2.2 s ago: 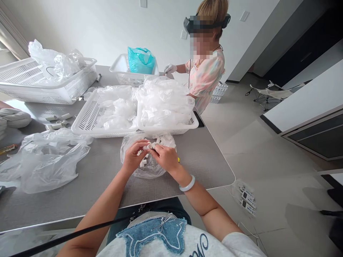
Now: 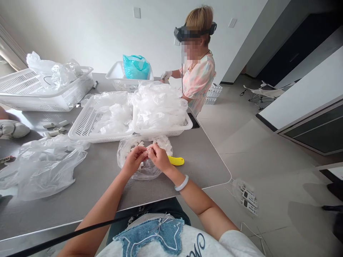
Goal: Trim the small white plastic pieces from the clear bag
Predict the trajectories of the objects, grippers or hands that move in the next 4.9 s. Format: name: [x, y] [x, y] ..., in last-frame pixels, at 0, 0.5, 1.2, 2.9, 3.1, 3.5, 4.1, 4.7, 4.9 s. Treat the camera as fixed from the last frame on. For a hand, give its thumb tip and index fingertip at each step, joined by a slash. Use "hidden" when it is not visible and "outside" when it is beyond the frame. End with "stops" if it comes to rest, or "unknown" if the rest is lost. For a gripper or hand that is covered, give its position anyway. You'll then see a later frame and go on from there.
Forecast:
translucent white plastic bag: [115, 120] [115, 120] [115, 120] [115, 120] [109, 120] [108, 117] [111, 115] [137, 121] [138, 121]
left hand: [149, 153]/[147, 153] [145, 147]/[145, 150] [142, 143]/[147, 155] [104, 105]/[102, 102] [99, 109]/[97, 109] [105, 99]/[102, 100] [90, 102]/[86, 102] [118, 113]/[122, 112] [129, 121]/[128, 113]
right hand: [147, 148]/[147, 152] [148, 149]/[145, 147] [160, 138]/[153, 145] [115, 124]/[118, 124] [120, 120]/[124, 121] [111, 115]/[111, 111] [133, 103]/[136, 106] [138, 108]/[140, 111] [139, 106]/[142, 109]

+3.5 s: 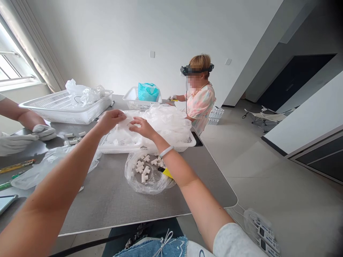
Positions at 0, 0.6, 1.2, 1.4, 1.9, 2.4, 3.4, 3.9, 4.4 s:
translucent white plastic bag: [124, 131] [127, 129] [150, 135] [150, 135] [143, 134] [129, 145] [142, 129] [165, 129] [163, 128]
left hand: [125, 116]/[123, 117] [113, 118]/[110, 117] [135, 127]/[138, 127] [143, 134]/[142, 128] [126, 130]/[131, 133] [130, 141]/[133, 129] [128, 115]/[137, 108] [161, 125]/[165, 123] [158, 125]/[163, 116]
right hand: [128, 129]/[128, 126] [146, 120]/[149, 123] [152, 125]/[152, 127] [152, 123]/[154, 126] [158, 123]/[162, 125] [126, 132]/[127, 132] [151, 118]/[154, 123] [167, 124]/[167, 124] [172, 119]/[168, 117]

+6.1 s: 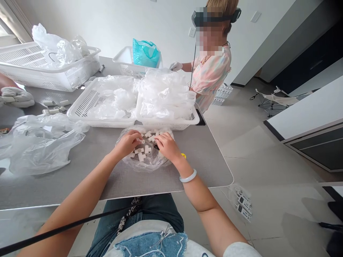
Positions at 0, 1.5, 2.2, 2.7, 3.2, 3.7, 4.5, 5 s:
small white plastic tee fitting: hidden [139, 136] [131, 138] [143, 140] [138, 134] [142, 139] [142, 135] [136, 132]
left hand: [140, 141]/[141, 141] [141, 133]/[141, 133] [139, 135]/[141, 131] [144, 140]/[147, 140] [141, 133]/[140, 130] [143, 137]/[145, 136] [143, 133]/[142, 133] [141, 135]/[138, 130]
right hand: [156, 139]/[151, 140] [153, 145]/[145, 151] [160, 138]/[152, 139] [153, 144]/[141, 141] [157, 143]/[149, 148] [150, 147]/[144, 152] [147, 149]/[140, 152] [160, 141]/[158, 141]

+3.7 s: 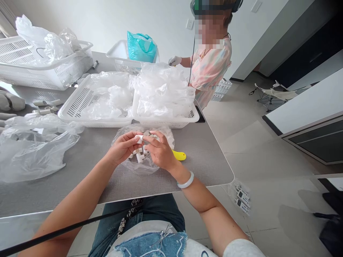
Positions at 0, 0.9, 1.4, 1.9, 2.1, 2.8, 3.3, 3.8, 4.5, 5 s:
yellow utility knife: [175, 155] [175, 155] [168, 152] [168, 147] [168, 143] [162, 147] stops
small white plastic tee fitting: [139, 139] [139, 135] [133, 132] [138, 137] [139, 138] [141, 140] [143, 140] stops
left hand: [141, 138]/[143, 136] [140, 133]/[140, 133] [139, 136]/[135, 130] [137, 136]/[139, 133] [138, 137]/[140, 134] [143, 140]/[142, 138] [143, 141]/[144, 138] [144, 142]/[142, 138] [146, 143]/[146, 137] [145, 144]/[149, 139]
right hand: [149, 148]/[142, 153] [145, 149]/[138, 153] [159, 141]/[156, 140] unknown

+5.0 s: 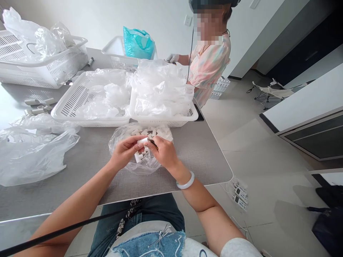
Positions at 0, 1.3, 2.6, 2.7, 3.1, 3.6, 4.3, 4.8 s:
right hand: [144, 143]/[152, 149] [143, 145]/[153, 149] [143, 145]/[154, 150] [143, 145]/[154, 149] [143, 145]/[153, 149] [142, 146]/[152, 148] [142, 146]/[152, 147] [139, 148]/[151, 150]

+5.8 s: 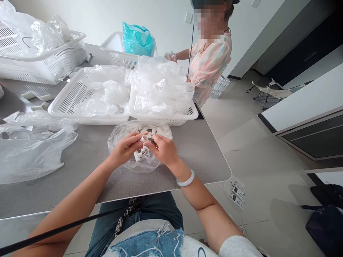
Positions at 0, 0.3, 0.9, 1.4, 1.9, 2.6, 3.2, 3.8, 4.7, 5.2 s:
left hand: [144, 142]/[150, 137] [145, 143]/[147, 137] [145, 144]/[146, 139] [143, 143]/[144, 133] [143, 144]/[142, 137] [143, 142]/[147, 135] [144, 141]/[147, 135] [144, 142]/[146, 135] [141, 141]/[148, 138] [142, 143]/[147, 139]
right hand: [141, 144]/[152, 147] [143, 142]/[153, 148] [142, 143]/[152, 149] [144, 141]/[152, 147] [144, 141]/[152, 148] [141, 144]/[152, 146] [140, 147]/[153, 149] [140, 145]/[151, 147] [139, 148]/[152, 148] [138, 151]/[153, 149]

